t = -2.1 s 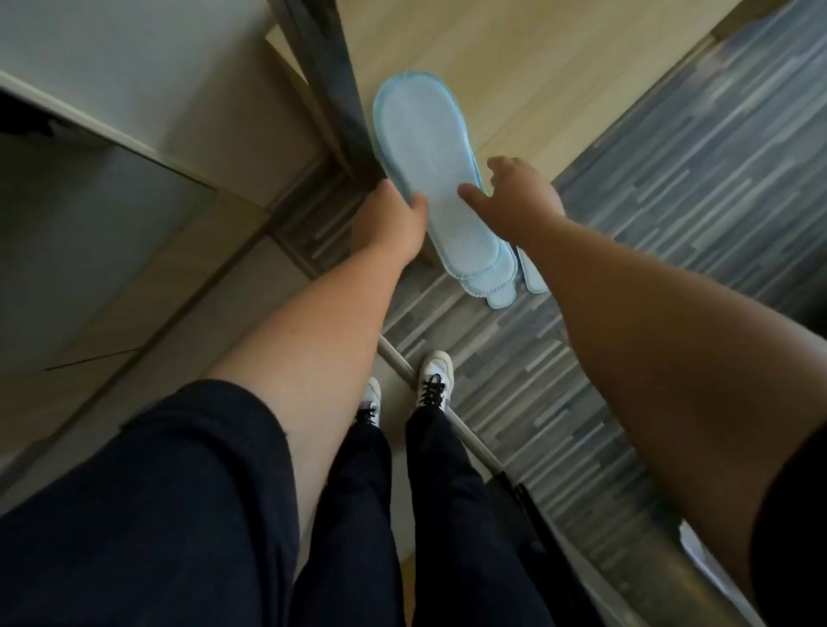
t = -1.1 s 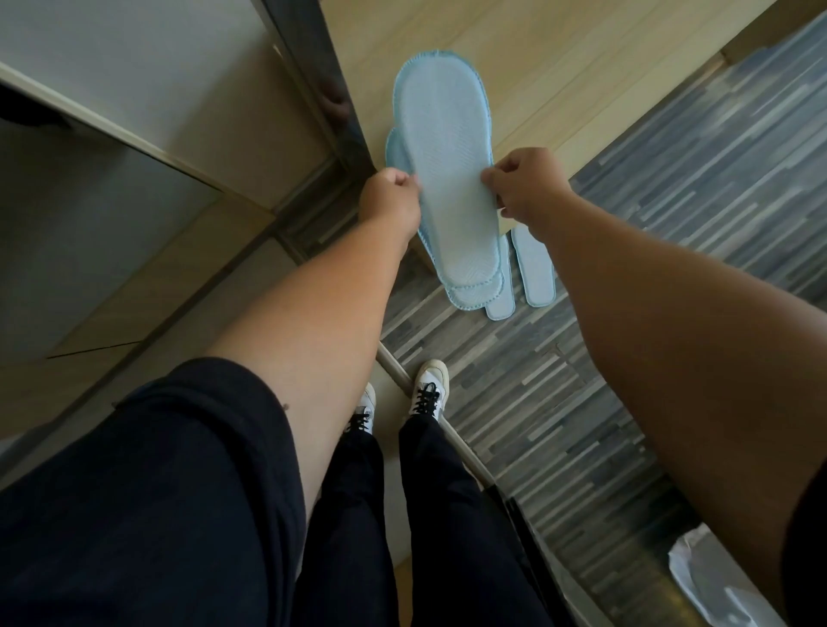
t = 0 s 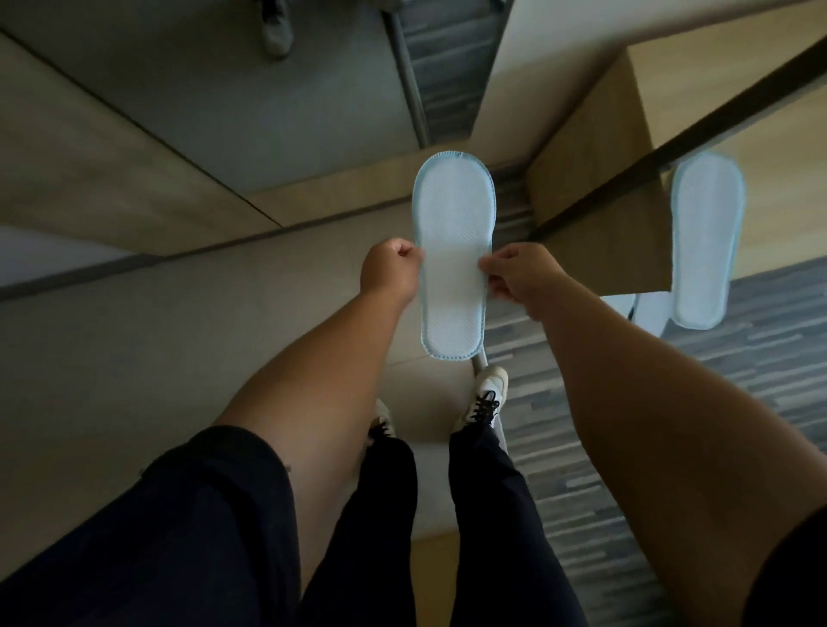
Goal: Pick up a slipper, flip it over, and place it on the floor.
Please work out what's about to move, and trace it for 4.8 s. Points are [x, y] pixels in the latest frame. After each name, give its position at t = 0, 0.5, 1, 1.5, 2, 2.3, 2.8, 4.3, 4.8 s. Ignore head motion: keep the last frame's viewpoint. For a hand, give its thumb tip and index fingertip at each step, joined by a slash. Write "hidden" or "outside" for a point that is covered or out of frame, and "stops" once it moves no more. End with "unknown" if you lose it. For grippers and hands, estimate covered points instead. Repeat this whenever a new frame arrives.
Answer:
blue slipper with white sole: [454, 255] [418, 241] [427, 244] [425, 255] [431, 241] stops
left hand: [419, 250]/[420, 262] [394, 245]/[396, 252] [407, 245]/[409, 249] [409, 257]/[409, 262] [426, 235]/[431, 241] [415, 240]/[421, 244] [408, 243]/[413, 250] [397, 259]/[396, 261] [425, 280]/[409, 254]
right hand: [479, 263]/[489, 270] [442, 243]/[446, 249] [446, 243]/[449, 248] [439, 256]/[442, 257] [431, 247]/[434, 250] [437, 239]/[436, 238] [434, 237]/[437, 240] [442, 238]/[455, 247] [454, 282]/[465, 246]

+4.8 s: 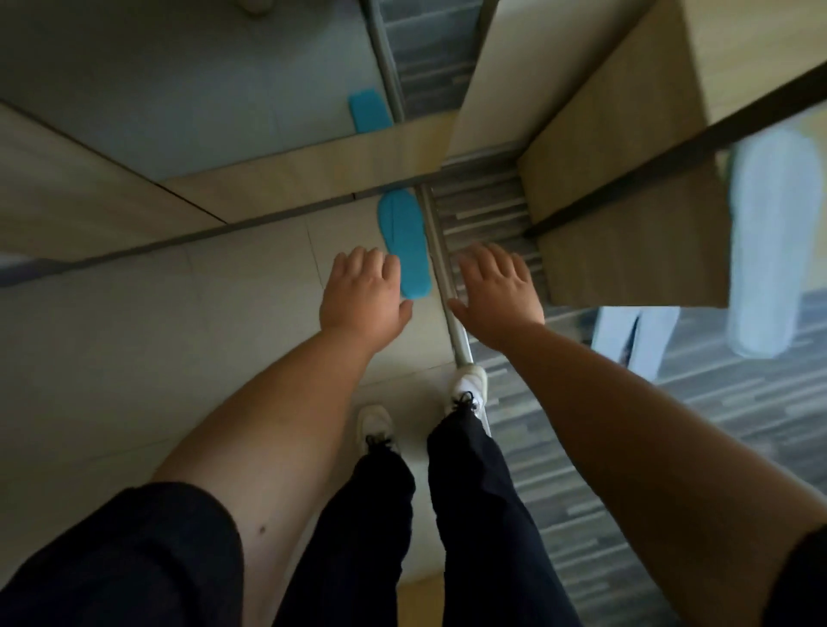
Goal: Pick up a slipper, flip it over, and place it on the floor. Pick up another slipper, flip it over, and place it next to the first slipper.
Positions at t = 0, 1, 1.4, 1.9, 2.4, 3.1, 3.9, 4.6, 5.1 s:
blue slipper with white sole: [771, 242] [771, 242] [771, 242] [765, 270] [612, 297] [360, 285] [333, 247] [367, 259] [365, 261]
left hand: [408, 298]/[386, 262] [720, 276]/[700, 213] [762, 231]/[727, 216] [736, 258]/[714, 269] [572, 284]/[562, 297] [315, 282]/[315, 298] [340, 258]/[351, 262] [341, 261]/[339, 267] [346, 259]/[347, 268]
right hand: [446, 299]/[460, 251] [768, 275]/[803, 237] [811, 240]/outside [802, 285]/[788, 287] [638, 295]/[641, 301] [388, 285]/[390, 292] [349, 264]/[347, 265] [389, 252]/[397, 250] [376, 253]/[381, 252]

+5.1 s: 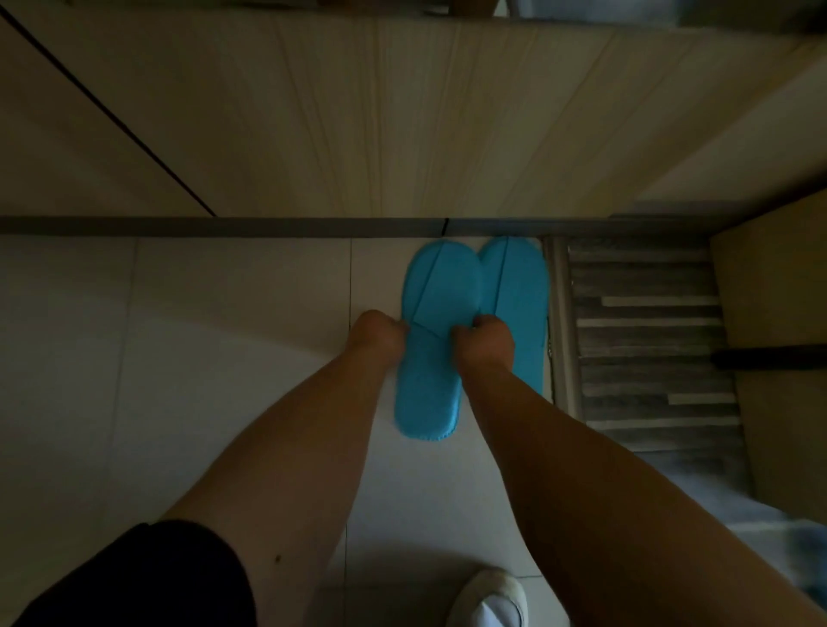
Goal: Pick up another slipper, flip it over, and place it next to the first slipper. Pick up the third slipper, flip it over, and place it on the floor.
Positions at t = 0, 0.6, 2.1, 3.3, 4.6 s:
blue slipper with white sole: [435, 339] [391, 334] stops
left hand: [403, 327]/[399, 341] [352, 320]/[351, 330] outside/[318, 548] unknown
right hand: [461, 329]/[466, 329] [409, 316]/[421, 322] outside/[586, 511] outside outside

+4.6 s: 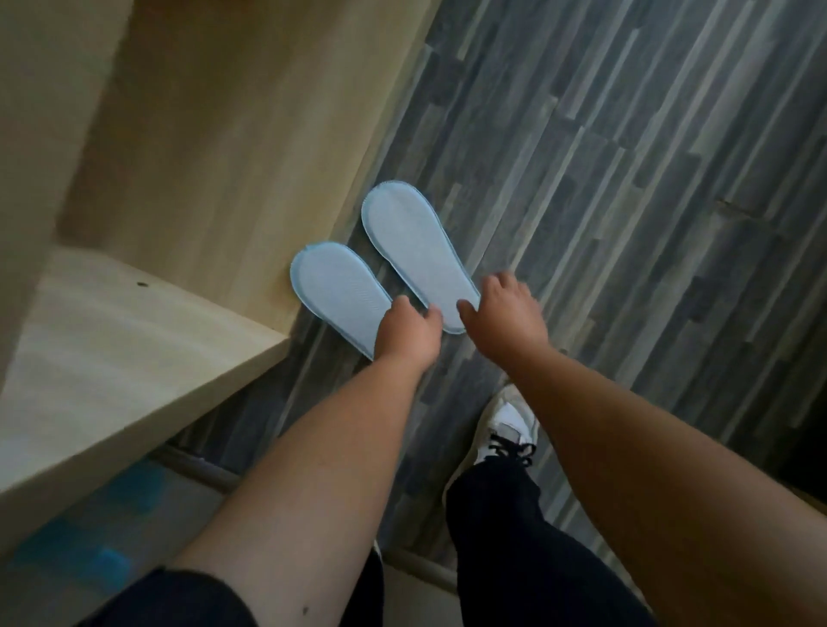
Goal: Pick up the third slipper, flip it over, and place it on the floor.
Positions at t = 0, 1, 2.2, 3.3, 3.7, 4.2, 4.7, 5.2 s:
blue slipper with white sole: [420, 255] [488, 243] outside outside outside outside outside outside
left hand: [433, 302]/[409, 303] [445, 251]/[451, 266] outside outside outside outside outside outside
right hand: [462, 298]/[482, 287] [524, 253]/[521, 263] outside outside outside outside outside outside

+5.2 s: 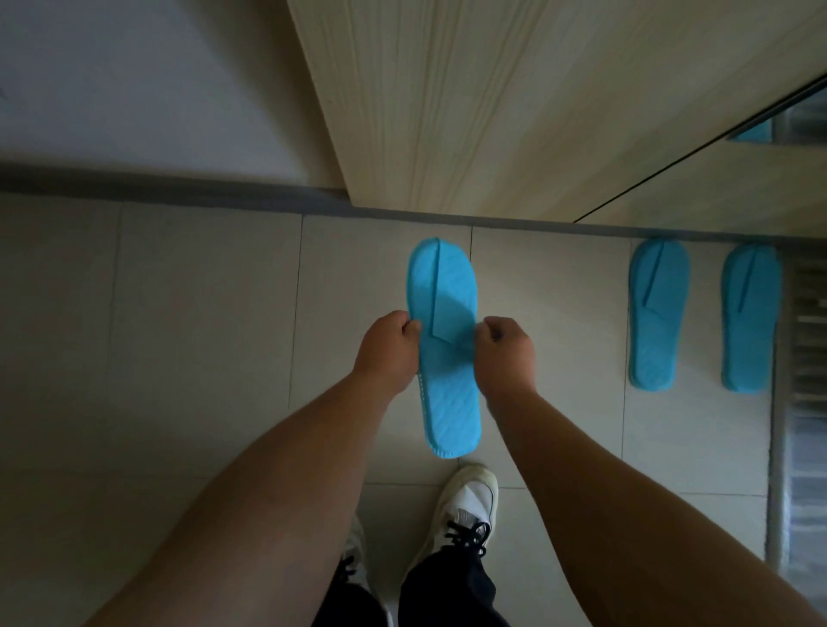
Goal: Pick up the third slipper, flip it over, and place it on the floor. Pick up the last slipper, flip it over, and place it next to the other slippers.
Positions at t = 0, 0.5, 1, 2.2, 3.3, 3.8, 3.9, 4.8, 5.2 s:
blue slipper with white sole: [446, 346] [448, 316] [439, 302] [450, 287] stops
left hand: [419, 320]/[418, 341] [417, 293]/[418, 304] [411, 282]/[406, 289] [471, 420]/[452, 384] outside outside outside outside outside
right hand: [481, 325]/[474, 326] [472, 302]/[473, 312] [464, 292]/[463, 299] [527, 421]/[559, 379] outside outside outside outside outside

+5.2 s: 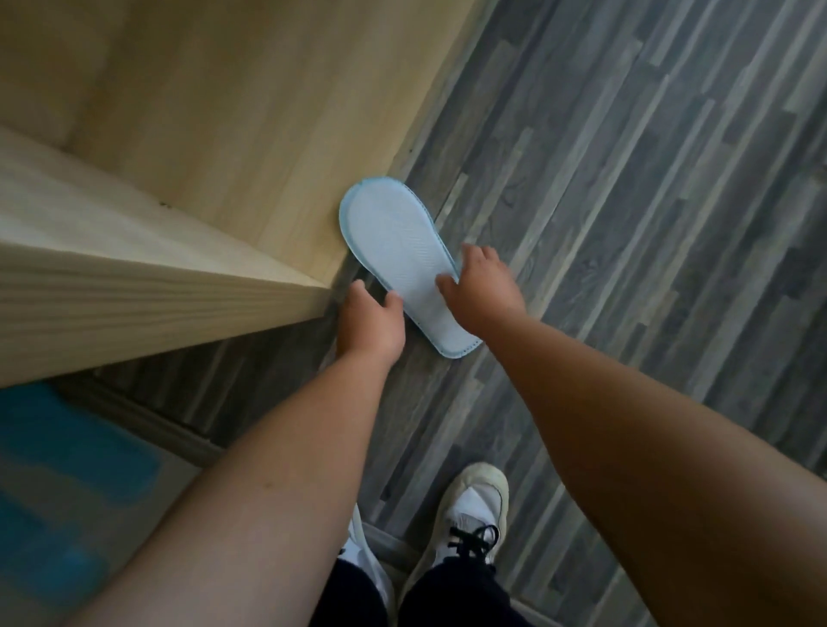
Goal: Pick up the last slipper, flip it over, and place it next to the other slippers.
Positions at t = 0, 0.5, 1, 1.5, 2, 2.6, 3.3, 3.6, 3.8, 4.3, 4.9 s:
blue slipper with white sole: [410, 264] [444, 295] [428, 425] [163, 612] outside outside outside outside outside outside outside
left hand: [393, 285]/[360, 279] [409, 311]/[406, 336] [370, 431]/[370, 456] outside outside outside outside outside outside outside outside
right hand: [441, 271]/[464, 251] [485, 308]/[489, 324] [480, 421]/[485, 435] [219, 600]/[213, 622] outside outside outside outside outside outside outside

